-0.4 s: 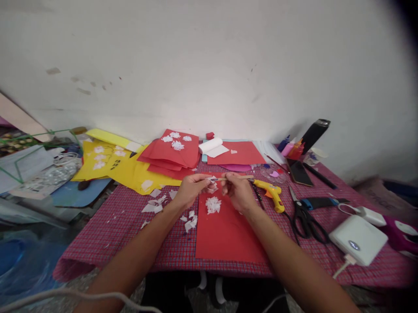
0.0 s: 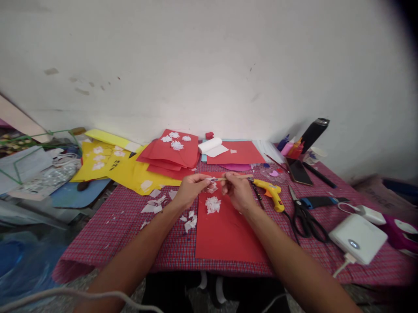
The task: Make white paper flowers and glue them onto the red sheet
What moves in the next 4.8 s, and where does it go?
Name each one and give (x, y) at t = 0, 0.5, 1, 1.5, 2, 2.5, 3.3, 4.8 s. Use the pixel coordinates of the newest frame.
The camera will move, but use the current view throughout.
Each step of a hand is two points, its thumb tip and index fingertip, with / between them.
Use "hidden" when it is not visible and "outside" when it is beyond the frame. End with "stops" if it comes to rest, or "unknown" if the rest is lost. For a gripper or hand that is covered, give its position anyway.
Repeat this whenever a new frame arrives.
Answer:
thin wooden stick: (235, 177) (234, 176) (234, 175) (233, 177) (233, 175) (242, 172) (241, 172) (233, 178)
left hand: (211, 181)/(212, 179) (213, 182)/(214, 180) (213, 183)/(215, 182) (215, 186)/(219, 185) (216, 187)/(219, 187) (208, 178)/(209, 176) (194, 192)/(199, 189) (197, 173)/(196, 173)
right hand: (228, 174)/(225, 177) (224, 174)/(221, 181) (224, 180)/(221, 177) (223, 179)/(220, 178) (221, 178)/(221, 186) (233, 171)/(232, 177) (234, 172)/(232, 178) (225, 177)/(223, 177)

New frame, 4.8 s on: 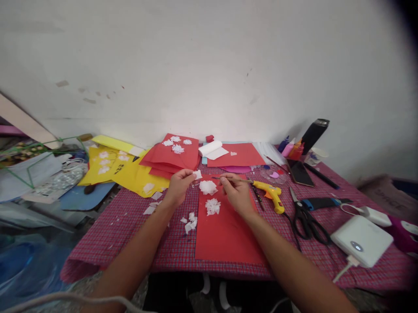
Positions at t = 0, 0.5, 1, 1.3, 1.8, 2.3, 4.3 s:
small white paper piece: (197, 175) (204, 178) (206, 180) (206, 180) (210, 183) (211, 184) hidden
left hand: (197, 175)/(196, 176) (203, 180)/(202, 178) (205, 184)/(206, 175) (205, 181)/(205, 177) (208, 185)/(208, 178) (211, 188)/(211, 181) unknown
right hand: (224, 179)/(221, 180) (218, 186)/(214, 184) (222, 181)/(218, 181) (222, 181)/(219, 182) (218, 183)/(216, 184) (218, 185)/(216, 181) (230, 175)/(227, 179)

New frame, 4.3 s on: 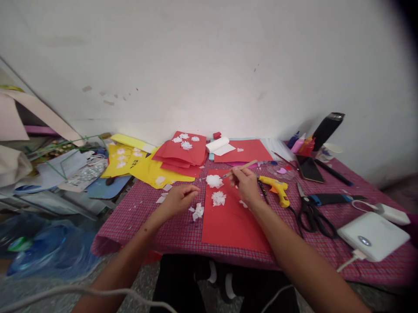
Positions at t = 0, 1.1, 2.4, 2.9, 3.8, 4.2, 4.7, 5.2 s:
thin wooden stick: (240, 169) (235, 172) (229, 178) (227, 179) (230, 178) (230, 178) (233, 174) (231, 173)
right hand: (235, 168)/(232, 172) (225, 174)/(222, 177) (223, 179)/(218, 181) (222, 179)/(218, 182) (222, 179)/(218, 178) stops

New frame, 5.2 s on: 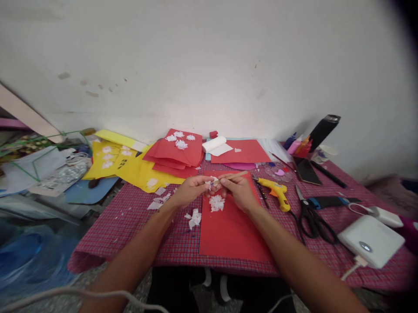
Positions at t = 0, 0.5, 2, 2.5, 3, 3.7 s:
thin wooden stick: (231, 177) (231, 177) (228, 178) (230, 180) (231, 179) (244, 170)
left hand: (212, 186)/(216, 180) (213, 191)/(217, 180) (216, 195)/(220, 185) (202, 202)/(208, 191) (190, 200)/(194, 200) (212, 185)/(216, 181)
right hand: (222, 180)/(219, 181) (222, 182)/(218, 181) (222, 180)/(220, 188) (225, 182)/(219, 187) (228, 178)/(225, 183) (238, 170)/(235, 177)

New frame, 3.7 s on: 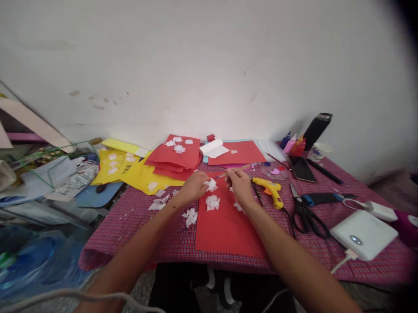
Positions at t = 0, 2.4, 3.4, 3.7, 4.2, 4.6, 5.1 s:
thin wooden stick: (235, 170) (227, 177) (225, 178) (225, 177) (227, 176) (226, 178) (222, 183)
left hand: (207, 185)/(212, 182) (205, 184)/(210, 180) (203, 180)/(203, 175) (203, 180)/(204, 176) (203, 181)/(203, 175) (203, 180)/(203, 175) (201, 179)/(199, 172)
right hand: (230, 170)/(228, 177) (217, 180)/(215, 187) (217, 178)/(214, 179) (217, 178)/(215, 179) (219, 177)/(217, 178) (217, 179)/(214, 179) (215, 184)/(212, 182)

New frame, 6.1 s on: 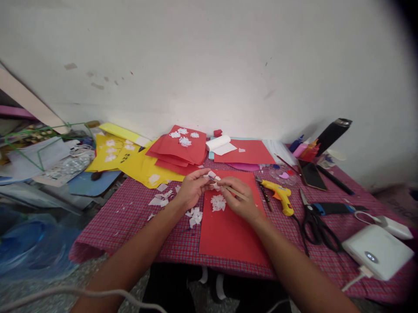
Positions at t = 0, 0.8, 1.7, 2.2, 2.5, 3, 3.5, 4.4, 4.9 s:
thin wooden stick: (231, 189) (233, 190) (239, 177) (237, 175) (237, 176) (236, 176) (238, 175) (245, 171) (247, 173)
small white paper piece: (212, 175) (215, 177) (219, 180) (221, 183) (221, 185) (221, 185) (220, 184) hidden hidden
left hand: (211, 177)/(211, 170) (211, 176)/(212, 174) (216, 183)/(219, 178) (219, 187)/(224, 183) (220, 186)/(223, 189) (218, 188)/(225, 181) (217, 188)/(222, 180) (197, 202)/(204, 199) (209, 184)/(213, 180)
right hand: (223, 190)/(218, 185) (224, 189)/(218, 185) (229, 177)/(226, 179) (231, 176)/(228, 177) (229, 178)/(229, 183) (229, 177)/(227, 183) (233, 175)/(231, 181) (240, 171)/(238, 177) (239, 174)/(238, 173)

